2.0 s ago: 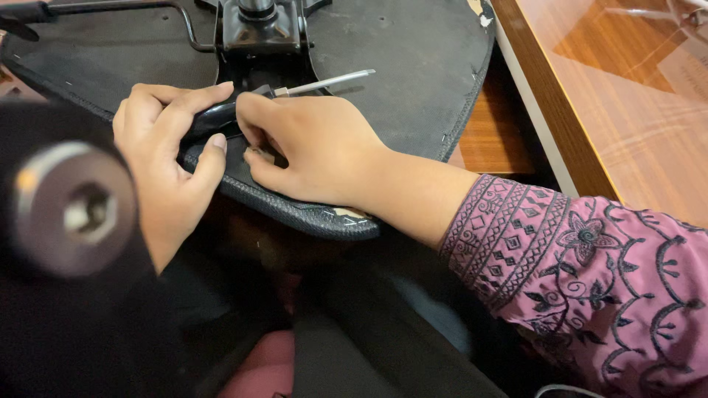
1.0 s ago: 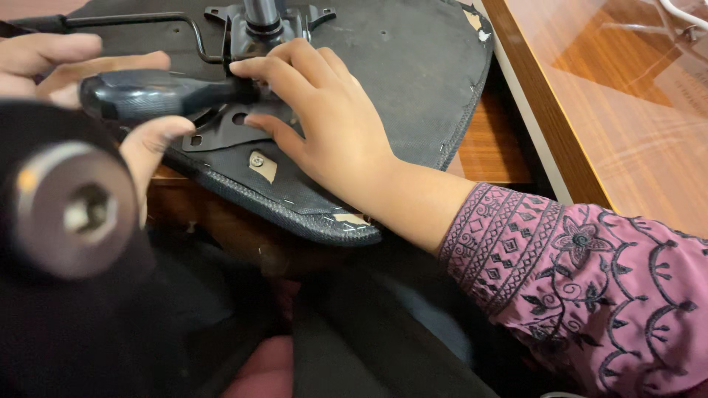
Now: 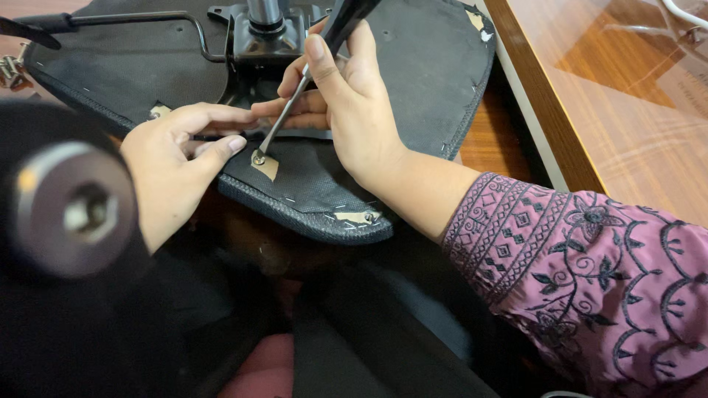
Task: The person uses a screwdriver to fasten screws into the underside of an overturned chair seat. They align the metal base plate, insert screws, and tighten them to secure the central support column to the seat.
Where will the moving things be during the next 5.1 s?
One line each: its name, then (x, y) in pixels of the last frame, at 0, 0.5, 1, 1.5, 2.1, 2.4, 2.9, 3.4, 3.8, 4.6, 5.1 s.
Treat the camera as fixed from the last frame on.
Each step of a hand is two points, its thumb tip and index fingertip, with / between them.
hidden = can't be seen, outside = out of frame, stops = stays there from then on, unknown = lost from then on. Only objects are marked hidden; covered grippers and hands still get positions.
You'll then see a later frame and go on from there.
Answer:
black-handled screwdriver: (319, 53) (316, 55) (263, 41) (243, 47) (243, 34) (234, 44) (254, 37) (249, 40) (244, 41) (258, 39) (205, 50)
left hand: (238, 141)/(253, 115) (242, 123)/(254, 106) (246, 27)/outside (235, 34)/(243, 28) (226, 32)/(238, 14) (201, 27)/(255, 23) (183, 32)/(238, 19) (183, 40)/(223, 24) (205, 45)/(231, 21) (194, 42)/(225, 24) (207, 52)/(229, 39)
right hand: (319, 43)/(316, 23) (301, 49)/(312, 30) (253, 90)/(271, 3) (240, 115)/(237, 107) (239, 109)/(243, 104) (239, 132)/(240, 118) (244, 113)/(240, 104) (244, 120)/(242, 110) (245, 118)/(237, 107) (246, 116)/(247, 111) (244, 138)/(238, 120)

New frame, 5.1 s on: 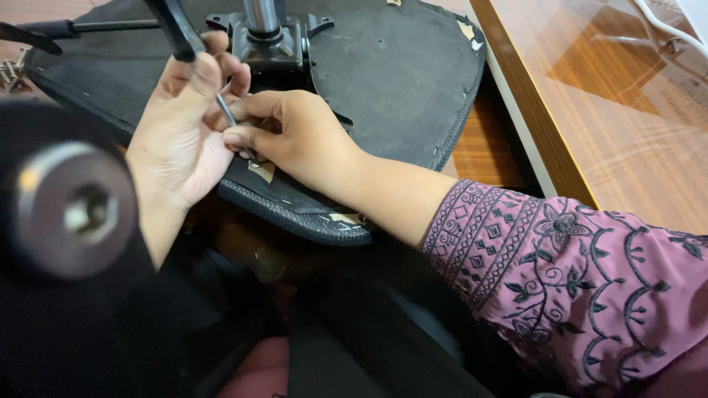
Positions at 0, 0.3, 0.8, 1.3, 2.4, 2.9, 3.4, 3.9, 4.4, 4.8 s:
black-handled screwdriver: (197, 57) (213, 56) (222, 53) (226, 54) (217, 57) (217, 53) (212, 54) (219, 58) (226, 52) (217, 33)
left hand: (198, 59)/(220, 47) (200, 60)/(220, 54) (203, 62)/(228, 29) (201, 48)/(234, 35) (185, 47)/(241, 55) (163, 34)/(225, 18) (164, 40)/(213, 17) (169, 29)/(217, 41) (205, 42)/(246, 50) (165, 26)/(241, 28)
right hand: (236, 142)/(230, 124) (236, 132)/(229, 120) (228, 136)/(233, 122) (233, 143)/(231, 133) (238, 154)/(241, 135) (235, 157)/(234, 135) (235, 138)/(232, 120) (239, 138)/(244, 127) (245, 134)/(246, 117) (266, 89)/(252, 84)

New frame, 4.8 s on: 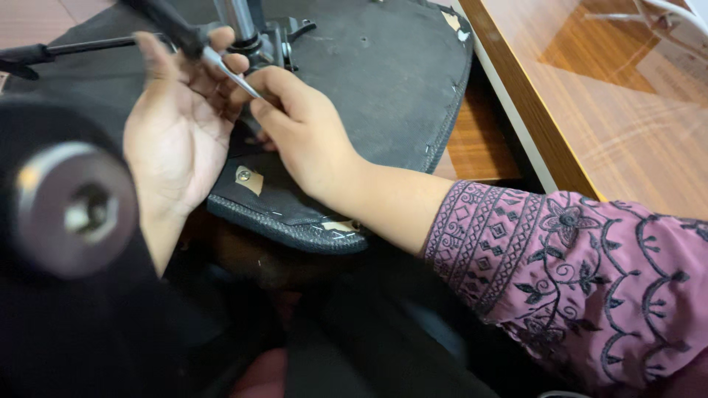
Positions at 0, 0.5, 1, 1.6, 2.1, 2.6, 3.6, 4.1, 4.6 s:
black-handled screwdriver: (199, 49) (194, 77) (248, 67) (298, 57) (290, 99) (284, 100) (276, 125) (279, 134) (281, 119)
metal base plate with support column and lever: (259, 57) (259, 57) (259, 57) (259, 57) (237, 71) (236, 75) (241, 93) (249, 93) (256, 84)
left hand: (145, 45)/(222, 42) (218, 74)/(235, 50) (201, 82)/(189, 49) (132, 98)/(119, 74) (208, 162)/(199, 136) (204, 162)/(194, 138) (228, 177)/(199, 134) (209, 165)/(213, 130) (209, 148)/(213, 119)
right hand: (253, 101)/(238, 96) (237, 97)/(238, 75) (280, 85)/(307, 87) (325, 79)/(330, 85) (330, 97)/(332, 95) (327, 97)/(325, 83) (311, 114)/(325, 109) (326, 132)/(333, 128) (318, 112)/(330, 109)

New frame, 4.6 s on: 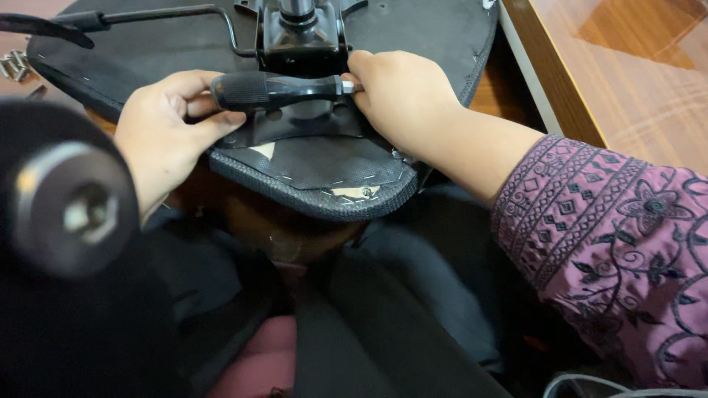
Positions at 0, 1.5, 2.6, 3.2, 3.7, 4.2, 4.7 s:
black-handled screwdriver: (312, 88) (330, 80) (338, 85) (335, 99) (303, 119) (298, 112) (323, 35)
metal base plate with support column and lever: (301, 42) (309, 33) (321, 40) (323, 47) (322, 55) (316, 49) (311, 33)
left hand: (239, 118)/(242, 86) (261, 109)/(272, 72) (270, 126)/(279, 85) (267, 141)/(274, 98) (159, 111)/(154, 76) (136, 82)/(130, 56) (122, 34)/(113, 13)
right hand: (352, 81)/(363, 79) (369, 69)/(374, 61) (394, 73)/(389, 78) (370, 99)/(393, 74) (320, 145)/(355, 122) (315, 137)/(349, 120) (365, 68)/(337, 81)

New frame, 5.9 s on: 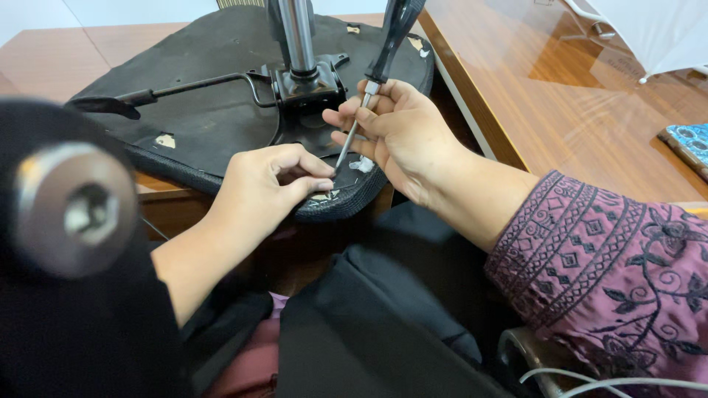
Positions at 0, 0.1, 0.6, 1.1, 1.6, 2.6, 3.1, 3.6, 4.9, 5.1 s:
black-handled screwdriver: (378, 73) (378, 72) (357, 64) (325, 62) (316, 65) (336, 65) (338, 62) (337, 67) (325, 71) (323, 72)
left hand: (321, 184)/(323, 175) (323, 184)/(323, 175) (321, 175)/(318, 158) (325, 173)/(324, 160) (326, 177)/(329, 160) (324, 175)/(328, 162) (317, 181)/(326, 164) (321, 181)/(328, 163) (327, 45)/(314, 2) (326, 46)/(313, 2)
right hand: (359, 103)/(356, 90) (359, 107)/(355, 89) (345, 102)/(339, 82) (323, 105)/(311, 81) (321, 106)/(307, 84) (332, 102)/(318, 82) (334, 101)/(322, 81) (334, 103)/(310, 85) (327, 119)/(301, 104) (326, 176)/(312, 166)

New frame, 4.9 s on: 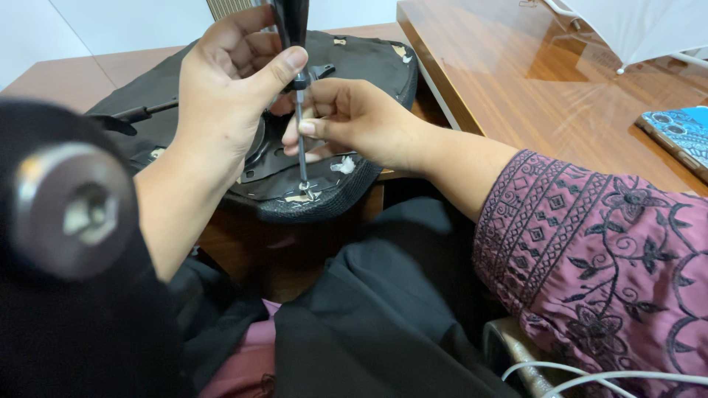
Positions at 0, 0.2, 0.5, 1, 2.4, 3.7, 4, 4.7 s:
black-handled screwdriver: (299, 80) (296, 81) (293, 75) (288, 81) (249, 122) stops
left hand: (296, 56)/(283, 16) (295, 56)/(282, 16) (282, 50)/(290, 27) (280, 47)/(292, 30) (230, 101)/(250, 86) stops
right hand: (304, 126)/(279, 113) (307, 180)/(294, 171) (302, 178)/(302, 174) (296, 187)/(295, 183) (310, 198)/(300, 186) (308, 201)/(306, 179) (307, 202)/(319, 185) (302, 191)/(300, 186)

